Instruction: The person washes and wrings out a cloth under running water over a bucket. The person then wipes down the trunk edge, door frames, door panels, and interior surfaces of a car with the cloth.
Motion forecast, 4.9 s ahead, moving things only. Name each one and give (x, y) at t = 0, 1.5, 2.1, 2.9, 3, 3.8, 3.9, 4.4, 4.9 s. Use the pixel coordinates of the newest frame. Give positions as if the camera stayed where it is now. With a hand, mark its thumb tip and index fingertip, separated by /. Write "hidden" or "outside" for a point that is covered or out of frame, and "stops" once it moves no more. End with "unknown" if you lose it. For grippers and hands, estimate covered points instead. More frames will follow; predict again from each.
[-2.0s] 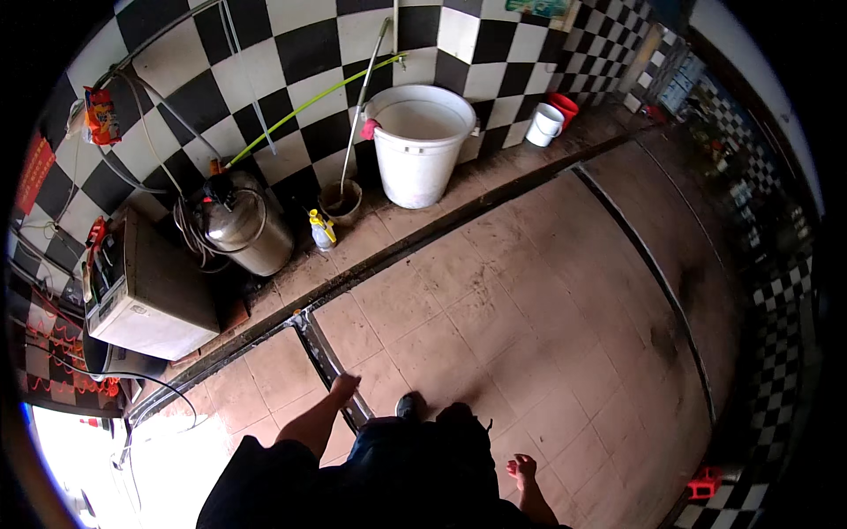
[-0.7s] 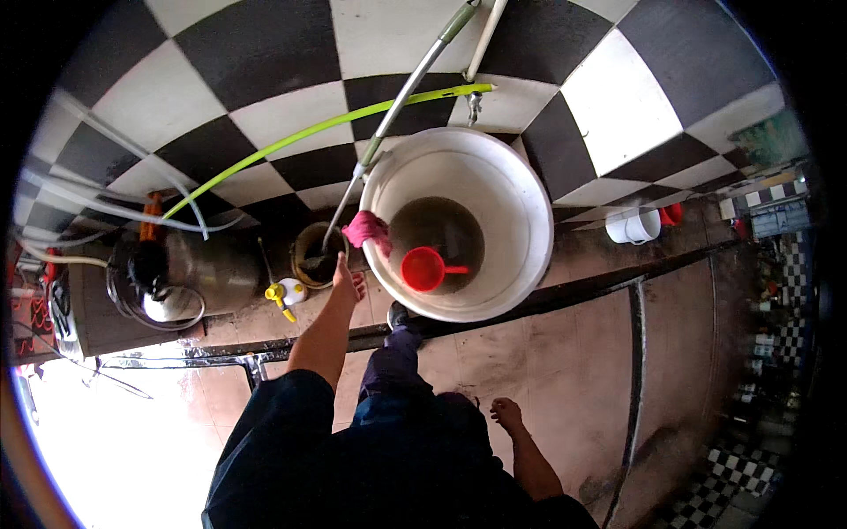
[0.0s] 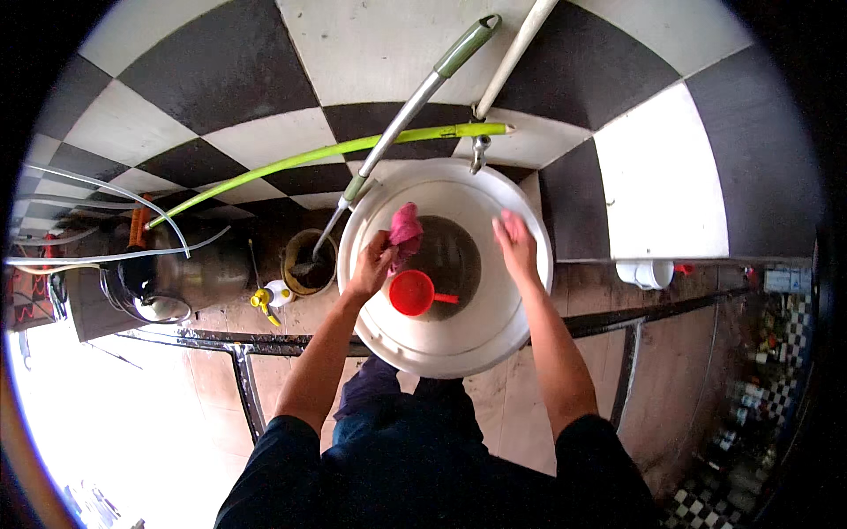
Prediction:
pink cloth: (405, 233) (444, 211) (457, 191) (478, 213) (468, 216) (457, 207) (467, 207) (463, 209) (449, 210)
left hand: (387, 248)/(389, 245) (453, 196)/(448, 193) (456, 191)/(471, 190) (444, 207)/(462, 203) (442, 206)/(459, 201) (458, 189)/(453, 182) (454, 188)/(454, 183) (449, 189)/(455, 193) (433, 193)/(451, 196)
right hand: (488, 224)/(494, 216) (452, 200)/(454, 188) (464, 203)/(463, 182) (495, 211)/(482, 190) (499, 215)/(487, 192) (485, 195)/(472, 201) (485, 195)/(475, 198) (466, 189)/(467, 189) (449, 206)/(458, 201)

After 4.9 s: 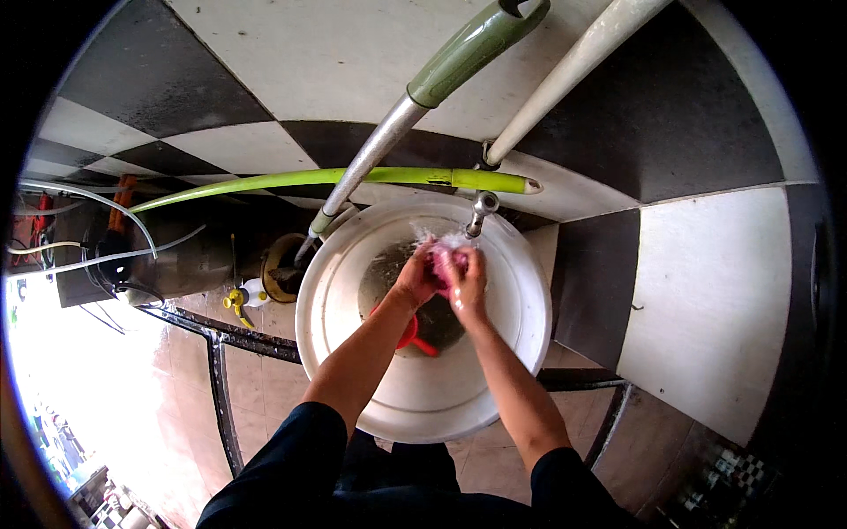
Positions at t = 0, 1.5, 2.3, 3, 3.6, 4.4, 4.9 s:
pink cloth: (445, 263) (455, 261) (470, 245) (462, 296) (453, 324) (474, 342) (432, 418)
left hand: (430, 236)/(453, 243) (447, 227)/(450, 236) (482, 252)/(470, 234) (432, 287)/(430, 287) (456, 344)/(451, 334) (464, 390)/(476, 377) (480, 309)/(505, 313)
right hand: (445, 259)/(458, 254) (466, 243)/(459, 246) (501, 256)/(505, 241) (503, 279)/(490, 269) (487, 296)/(459, 293) (505, 308)/(464, 311) (412, 423)/(416, 427)

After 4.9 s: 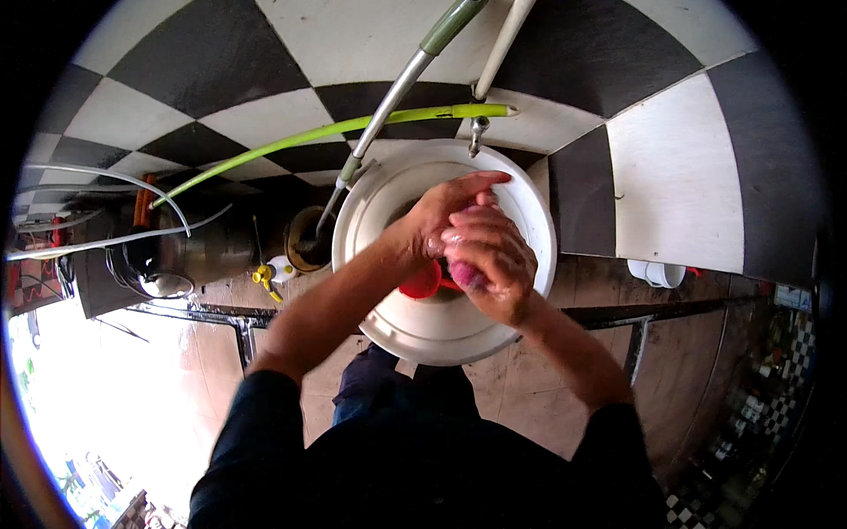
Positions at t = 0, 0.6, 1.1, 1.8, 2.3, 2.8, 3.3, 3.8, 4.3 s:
pink cloth: (467, 264) (456, 234) (421, 246) (527, 323) (339, 404) (248, 430) (206, 438) (148, 461) (147, 469)
left hand: (486, 179)/(506, 186) (478, 206)/(479, 209) (427, 258)/(415, 248) (550, 293)/(556, 285) (475, 288)/(476, 282) (268, 352)/(275, 353) (204, 455)/(205, 445) (174, 466)/(173, 467) (149, 471)/(143, 457)
right hand: (452, 262)/(457, 249) (436, 272)/(438, 269) (482, 261)/(476, 242) (467, 378)/(470, 369) (438, 330)/(432, 325) (302, 419)/(293, 420) (194, 424)/(204, 414) (138, 457)/(140, 452) (143, 473)/(139, 468)

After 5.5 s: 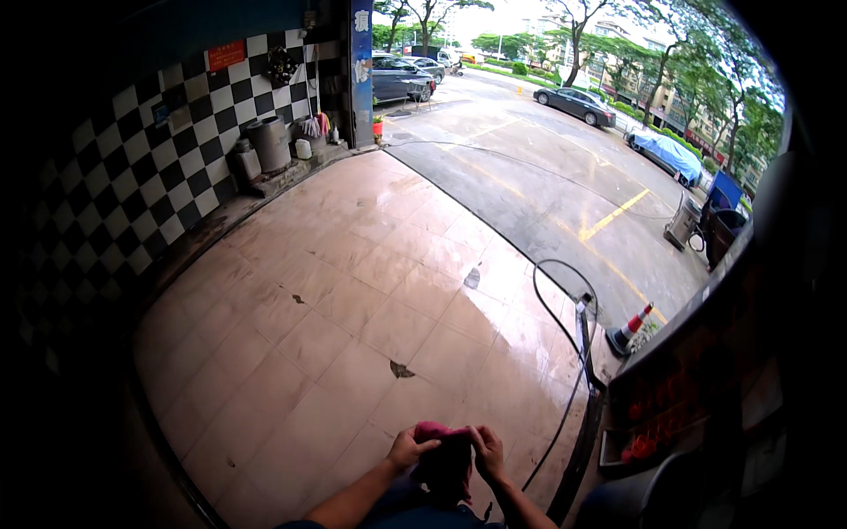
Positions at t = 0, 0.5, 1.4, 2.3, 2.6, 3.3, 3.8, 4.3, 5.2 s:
pink cloth: (445, 450) (457, 298) (479, 189) (519, 148) (520, 156) (533, 155) (562, 165) (594, 172) (650, 197)
left hand: (439, 441)/(441, 432) (429, 303)/(422, 300) (469, 178)/(482, 182) (504, 140)/(511, 145) (524, 150)/(527, 153) (524, 144)/(527, 149) (524, 168)/(523, 170) (534, 179)/(531, 183) (583, 201)/(582, 201)
right hand: (471, 432)/(466, 437) (497, 293)/(496, 298) (501, 184)/(504, 184) (540, 149)/(541, 150) (533, 150)/(535, 151) (536, 160)/(534, 161) (558, 163)/(556, 164) (591, 170)/(590, 171) (647, 195)/(646, 196)

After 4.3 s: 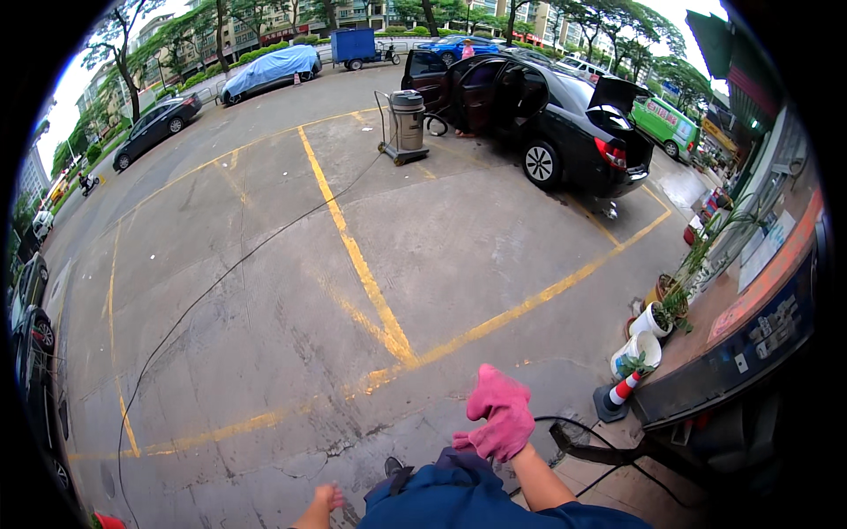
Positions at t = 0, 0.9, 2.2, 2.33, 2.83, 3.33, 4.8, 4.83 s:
pink cloth: (499, 414) (527, 232) (531, 138) (529, 139) (534, 118) (547, 102) (508, 63) (506, 64)
left hand: (332, 479)/(337, 484) (381, 348)/(381, 351) (444, 187)/(444, 191) (448, 181)/(448, 184) (468, 142)/(467, 144) (471, 142)/(470, 144) (488, 127)/(488, 129) (488, 128)/(488, 129)
right hand: (480, 413)/(475, 414) (515, 231)/(513, 235) (528, 134)/(526, 136) (525, 135)/(524, 138) (540, 114)/(534, 116) (548, 99)/(544, 101) (501, 63)/(502, 64) (500, 63)/(501, 65)

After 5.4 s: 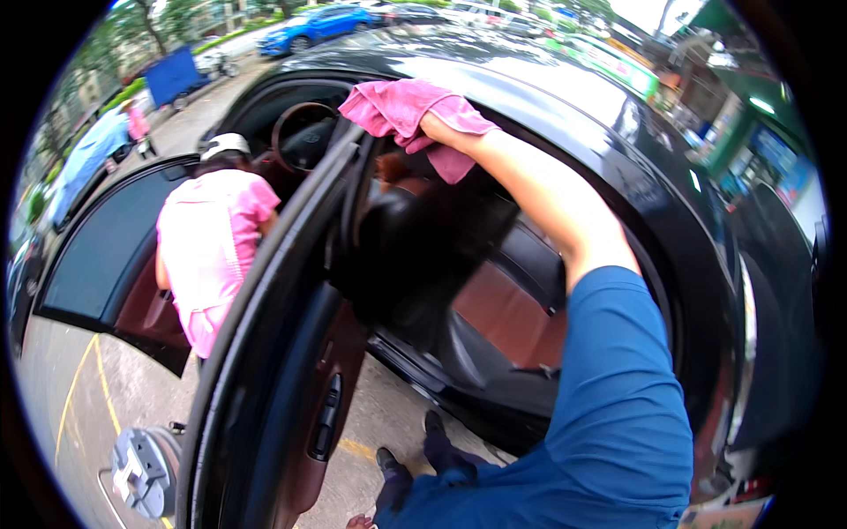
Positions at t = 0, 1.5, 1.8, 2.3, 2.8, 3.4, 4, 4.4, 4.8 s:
pink cloth: (413, 116) (625, 428) (580, 456) (565, 469) (587, 445) (562, 435) (536, 436) (549, 441) (540, 437)
left hand: (360, 514)/(360, 513) (363, 524)/(364, 523) (375, 526)/(377, 526) outside (383, 523)/(387, 522) outside (374, 528)/(377, 528) (380, 528)/(383, 527) (373, 526)/(375, 526)
right hand: (384, 104)/(391, 123) (613, 427)/(610, 421) (571, 463)/(570, 457) (565, 480)/(568, 472) (589, 454)/(586, 436) (555, 452)/(557, 442) (543, 453)/(545, 439) (552, 448)/(555, 446) (541, 452)/(544, 432)

